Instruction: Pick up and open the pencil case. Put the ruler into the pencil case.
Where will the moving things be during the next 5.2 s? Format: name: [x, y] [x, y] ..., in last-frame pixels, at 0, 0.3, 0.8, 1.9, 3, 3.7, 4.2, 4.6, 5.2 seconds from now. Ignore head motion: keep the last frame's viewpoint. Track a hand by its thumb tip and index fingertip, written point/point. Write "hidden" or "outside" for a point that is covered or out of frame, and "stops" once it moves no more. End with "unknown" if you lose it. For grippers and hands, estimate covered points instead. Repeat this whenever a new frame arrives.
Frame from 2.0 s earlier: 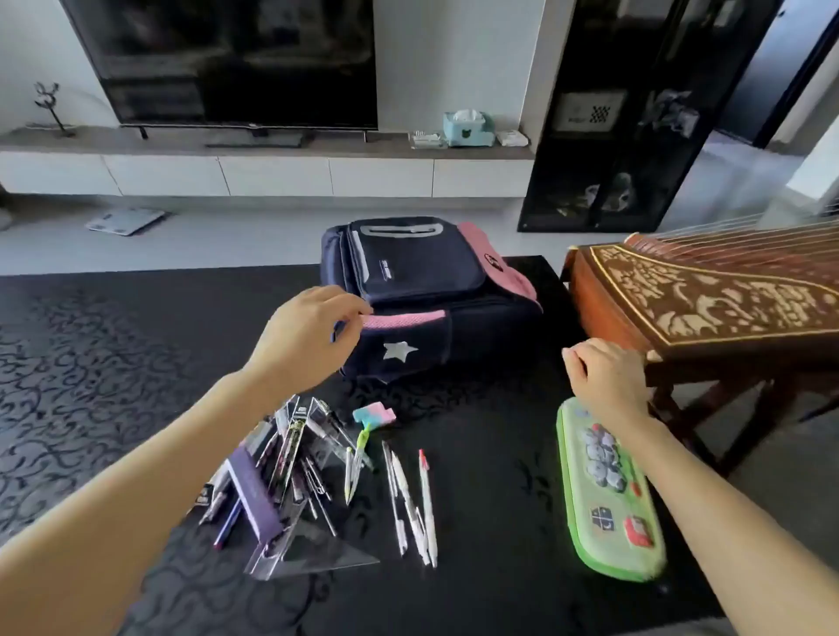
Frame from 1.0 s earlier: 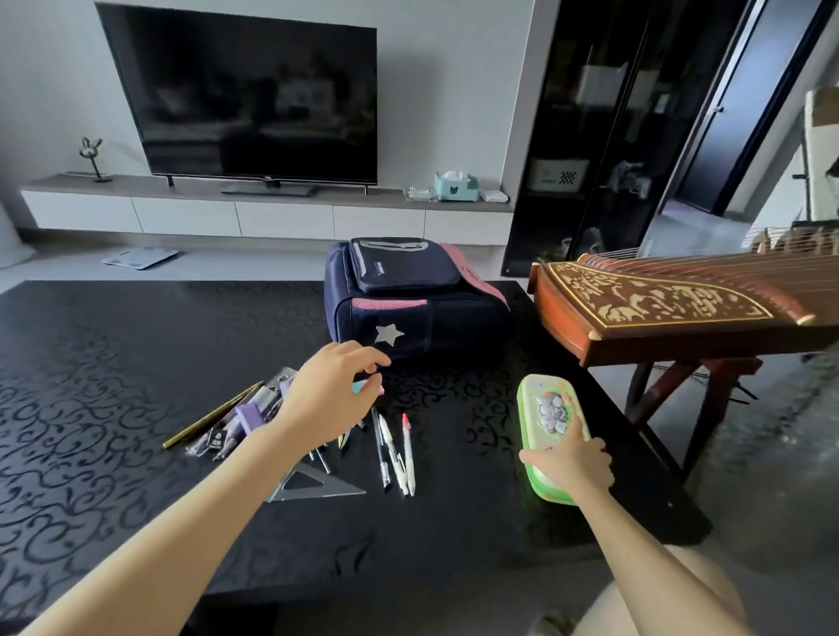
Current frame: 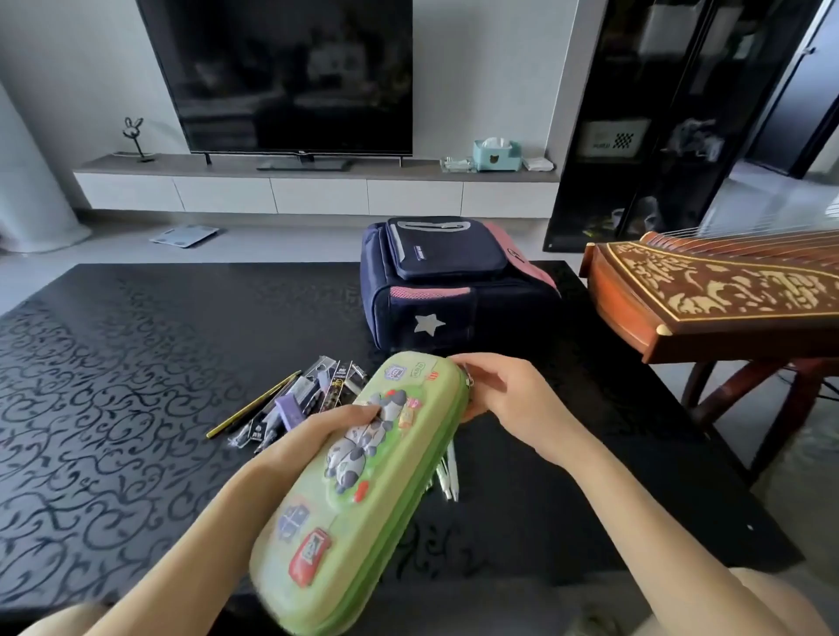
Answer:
green panda pencil case: [363, 488] [357, 513] [365, 479] [426, 555] [384, 536] [416, 515] [431, 490] [435, 481] [438, 475]
clear triangular set square: [352, 481] [352, 481] [352, 481] [352, 481] [352, 481] [317, 470] [303, 470] [306, 472] [255, 542]
left hand: [374, 420]/[400, 440] [387, 448]/[403, 460] [369, 420]/[382, 440] [419, 562]/[420, 471] [350, 488]/[368, 466] [306, 463]/[327, 455] [310, 429]/[304, 445] [292, 507]/[282, 487] [240, 536]/[254, 525]
right hand: [469, 380]/[441, 364] [460, 408]/[462, 409] [437, 522]/[465, 535] [476, 488]/[473, 504] [447, 418]/[464, 408] [447, 569]/[401, 479] [457, 443]/[434, 420] [430, 397]/[416, 386] [293, 585]/[291, 575]

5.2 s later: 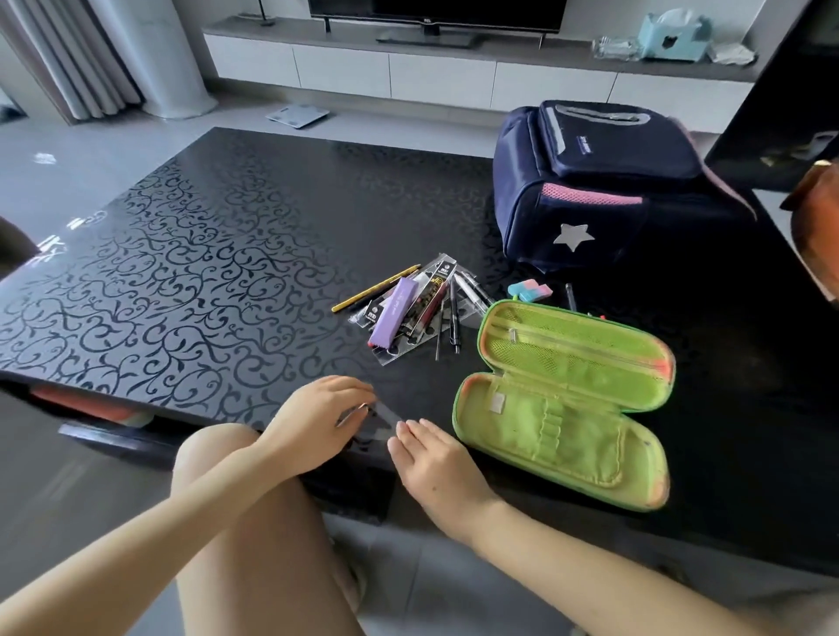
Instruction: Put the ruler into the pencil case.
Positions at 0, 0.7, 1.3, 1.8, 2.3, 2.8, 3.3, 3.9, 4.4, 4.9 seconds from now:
green panda pencil case: [566, 400] [568, 401] [567, 402] [567, 396] [563, 399] [582, 404] [582, 404] [582, 404] [594, 400] [581, 397]
clear triangular set square: [376, 414] [609, 435] [550, 445] hidden hidden hidden hidden hidden hidden [577, 434]
clear stencil ruler: [409, 344] [409, 344] [409, 344] [433, 324] [428, 346] [407, 388] [368, 374] [479, 331] [759, 475] [644, 460]
left hand: [367, 406]/[377, 400] [480, 455]/[499, 425] [522, 360]/[514, 360] [410, 382]/[399, 371] [404, 418]/[397, 397] [382, 485]/[396, 437] [319, 379]/[330, 371] [407, 290]/[423, 282] [529, 430]/[540, 396] [533, 362]/[527, 369]
right hand: [407, 461]/[405, 451] [652, 466]/[642, 446] [612, 480]/[588, 461] [520, 398]/[500, 371] [522, 369]/[507, 340] [423, 382]/[401, 353] [442, 364]/[418, 335] [523, 325]/[528, 328] [714, 460]/[716, 472] [699, 464]/[700, 475]

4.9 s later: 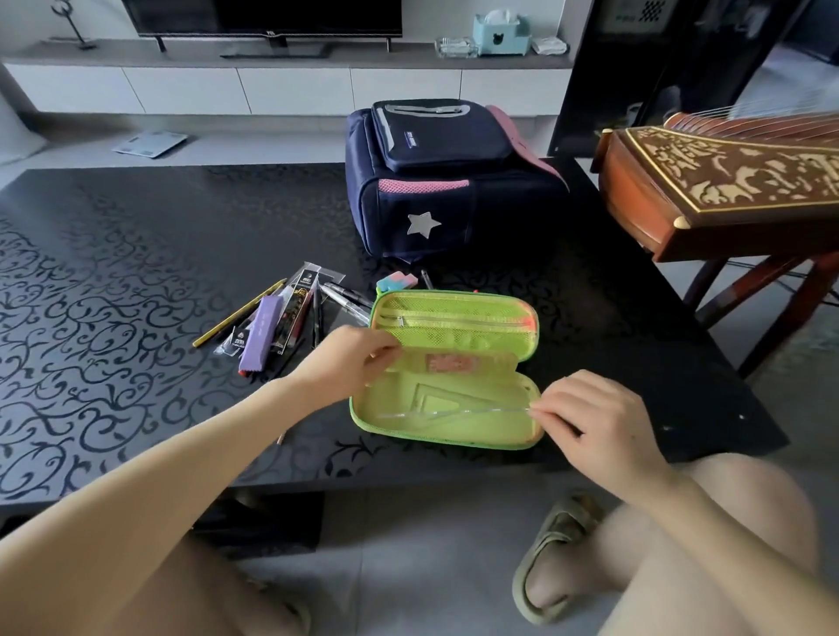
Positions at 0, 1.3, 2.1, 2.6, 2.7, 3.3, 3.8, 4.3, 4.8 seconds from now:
green panda pencil case: [448, 370] [474, 378] stops
clear stencil ruler: hidden [274, 273] [274, 273] [289, 266] [292, 266] [296, 301] [252, 254] [212, 221] [283, 258]
small clear set square: hidden [321, 272] [321, 272] [321, 272] [321, 272] [321, 272] [320, 276] [312, 254] [331, 284]
flat purple box: [261, 333] [257, 314] [217, 334] [190, 348] stops
left hand: [393, 349]/[392, 356] [280, 344]/[277, 323] [253, 294]/[262, 296] [289, 283]/[276, 280] [299, 280]/[283, 279] [315, 285]/[310, 289] [269, 229]/[260, 231] [207, 195]/[205, 198] [274, 238]/[279, 244]
right hand: [533, 401]/[537, 410] [348, 324]/[347, 314] [336, 360]/[311, 327] [335, 356]/[324, 336] [335, 356]/[327, 334] [333, 356]/[322, 328] [307, 271]/[337, 260] [305, 253]/[312, 256] [302, 268]/[309, 266]

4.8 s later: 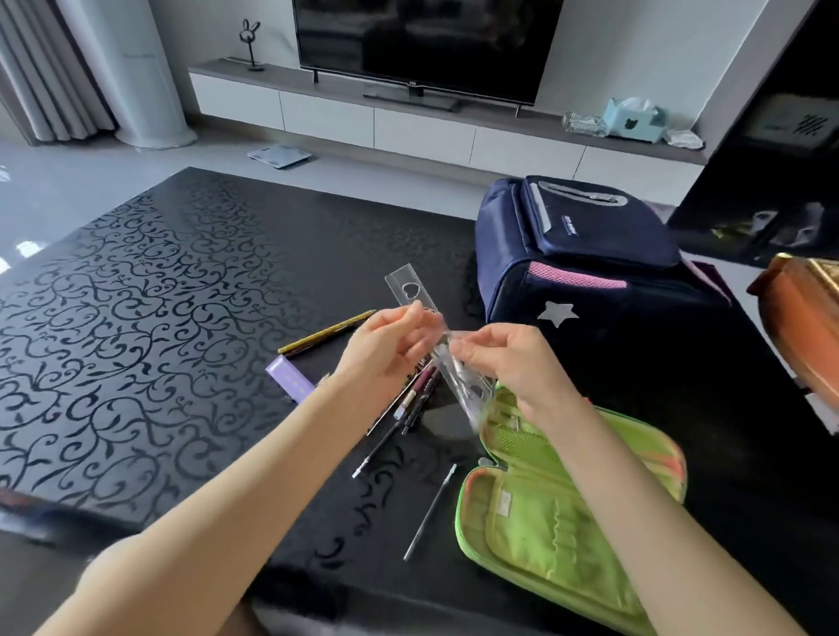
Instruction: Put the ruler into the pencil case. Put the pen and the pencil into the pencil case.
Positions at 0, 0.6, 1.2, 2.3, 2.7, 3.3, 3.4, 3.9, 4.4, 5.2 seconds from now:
green panda pencil case: [572, 501] [557, 489] [555, 485] [570, 492] [570, 492] [570, 492] [567, 494] [563, 494] [571, 498] [574, 495]
clear stencil ruler: [433, 334] [638, 501] [551, 540] hidden hidden hidden hidden [544, 537] hidden hidden
small clear set square: [465, 367] [648, 510] [561, 540] hidden hidden hidden hidden hidden hidden hidden
clear protractor: [448, 422] [448, 422] hidden [412, 435] [347, 503] [640, 539] [664, 558] [636, 567] hidden hidden
thin pen refill: [430, 511] [430, 511] [430, 511] [430, 511] [430, 511] [430, 511] [430, 511] [430, 511] [430, 511] [430, 452]
thin pen refill: [378, 449] [378, 449] [378, 449] [378, 449] [378, 449] [378, 449] [378, 449] [378, 449] [378, 449] [360, 450]
left hand: [419, 304]/[425, 313] [508, 543]/[524, 509] [523, 450]/[509, 459] [384, 435]/[397, 422] [325, 433]/[341, 431] [507, 560]/[507, 510] [514, 551]/[522, 500] [526, 456]/[496, 468] [505, 490]/[504, 485] [346, 455]/[345, 459]
right hand: [445, 347]/[453, 346] [619, 495]/[630, 481] [561, 573]/[555, 551] [421, 434]/[416, 419] [337, 603]/[324, 535] [660, 517]/[642, 519] [693, 540]/[673, 538] [660, 587]/[662, 591] [577, 535]/[578, 560] [412, 445]/[399, 454]

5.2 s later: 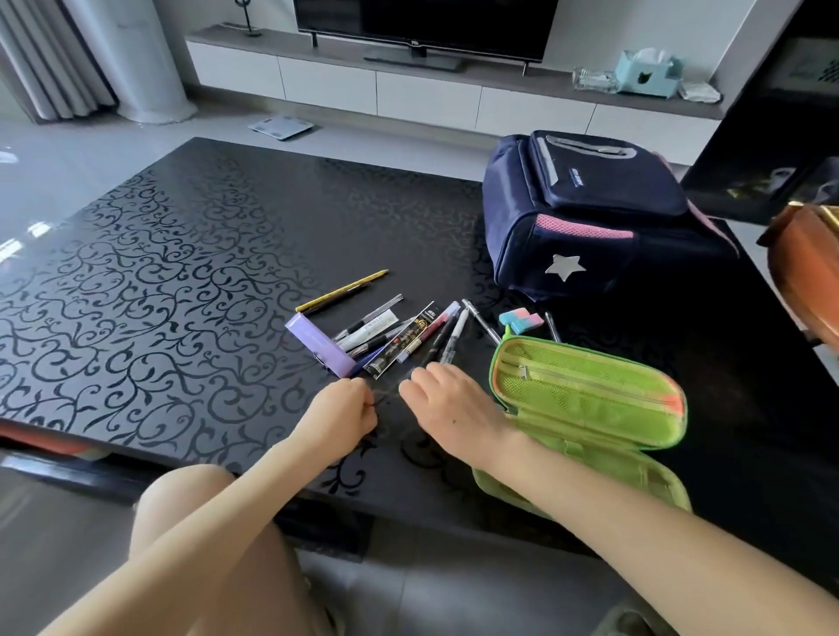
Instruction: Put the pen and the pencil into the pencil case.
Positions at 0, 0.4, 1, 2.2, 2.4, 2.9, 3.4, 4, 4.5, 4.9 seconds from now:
green panda pencil case: [583, 435] [583, 435] [581, 437] [580, 452] [576, 453] [561, 459] [531, 482] [539, 483] stops
thin pen refill: [446, 399] [447, 369] [528, 350] [665, 384] [602, 377] hidden hidden hidden hidden hidden
thin pen refill: [380, 397] [429, 367] hidden hidden hidden hidden hidden hidden hidden hidden
green drawing compass: hidden hidden hidden [502, 343] [502, 343] [502, 343] [502, 343] [510, 319] [519, 388] hidden
left hand: [367, 403]/[367, 406] [421, 360]/[427, 378] [489, 374]/[494, 372] [483, 397]/[506, 377] [478, 412]/[504, 388] [468, 422]/[494, 400] [448, 413]/[466, 410] [459, 393]/[465, 397] [499, 424]/[470, 425] [500, 416]/[483, 409]
right hand: [429, 389]/[417, 399] [459, 372]/[466, 378] [536, 371]/[529, 374] [657, 399]/[673, 409] [611, 374]/[607, 373] [587, 367]/[567, 361] [497, 345]/[510, 356] [496, 322]/[500, 337] [514, 392]/[521, 385] [525, 412]/[515, 412]

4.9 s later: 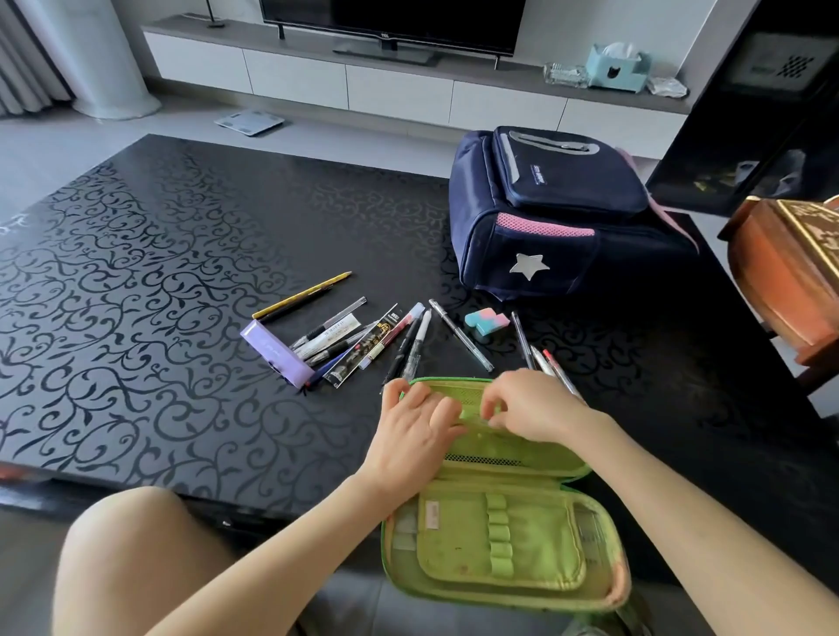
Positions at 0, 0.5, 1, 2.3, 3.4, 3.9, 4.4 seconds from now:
green panda pencil case: [503, 492] [500, 485] [500, 485] [500, 485] [491, 486] [494, 499] [501, 517]
black and gold refill packet: [362, 349] [362, 349] [370, 338] [411, 372] [511, 341] [506, 434] [518, 474]
flat purple box: [277, 354] [277, 354] [270, 347] [292, 329] [516, 358] [524, 403] [531, 446]
left hand: [462, 422]/[445, 416] [350, 374]/[343, 359] [339, 354]/[343, 355] [300, 334]/[307, 343] [459, 414]/[451, 413] [465, 422]/[443, 423] [479, 431]/[469, 443]
right hand: [488, 417]/[478, 417] [402, 336]/[402, 324] [391, 326]/[382, 319] [421, 366]/[414, 371] [506, 339]/[519, 325] [493, 426]/[475, 423] [543, 433]/[533, 423]

